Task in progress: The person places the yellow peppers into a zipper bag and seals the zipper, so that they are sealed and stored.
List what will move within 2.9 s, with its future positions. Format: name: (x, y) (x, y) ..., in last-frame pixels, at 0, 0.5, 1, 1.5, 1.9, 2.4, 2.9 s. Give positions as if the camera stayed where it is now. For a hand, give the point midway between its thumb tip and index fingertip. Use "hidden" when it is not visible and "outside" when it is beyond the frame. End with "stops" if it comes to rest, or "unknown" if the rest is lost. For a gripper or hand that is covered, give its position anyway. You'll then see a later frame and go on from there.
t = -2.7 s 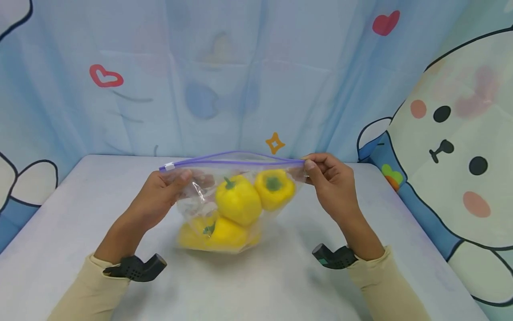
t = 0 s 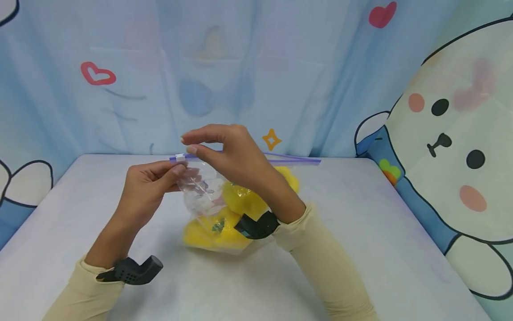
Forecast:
clear zipper bag of yellow peppers: (228, 203) (229, 203) (229, 204) (227, 204) (224, 202) (221, 199) (220, 195)
left hand: (203, 168) (203, 167) (202, 168) (200, 166) (198, 165) (193, 161) (185, 157)
right hand: (204, 146) (194, 159) (198, 160) (214, 157) (233, 155) (257, 152) (291, 147)

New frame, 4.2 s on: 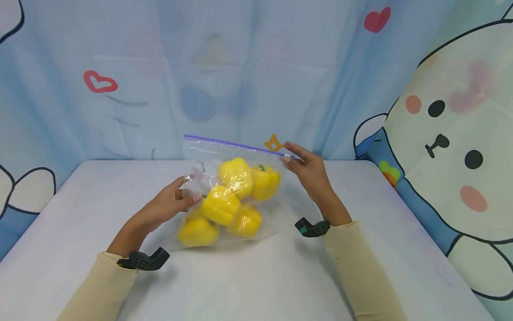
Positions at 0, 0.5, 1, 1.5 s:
clear zipper bag of yellow peppers: (229, 196) (220, 205) stops
right hand: (299, 151) (270, 180) (271, 196) (272, 199)

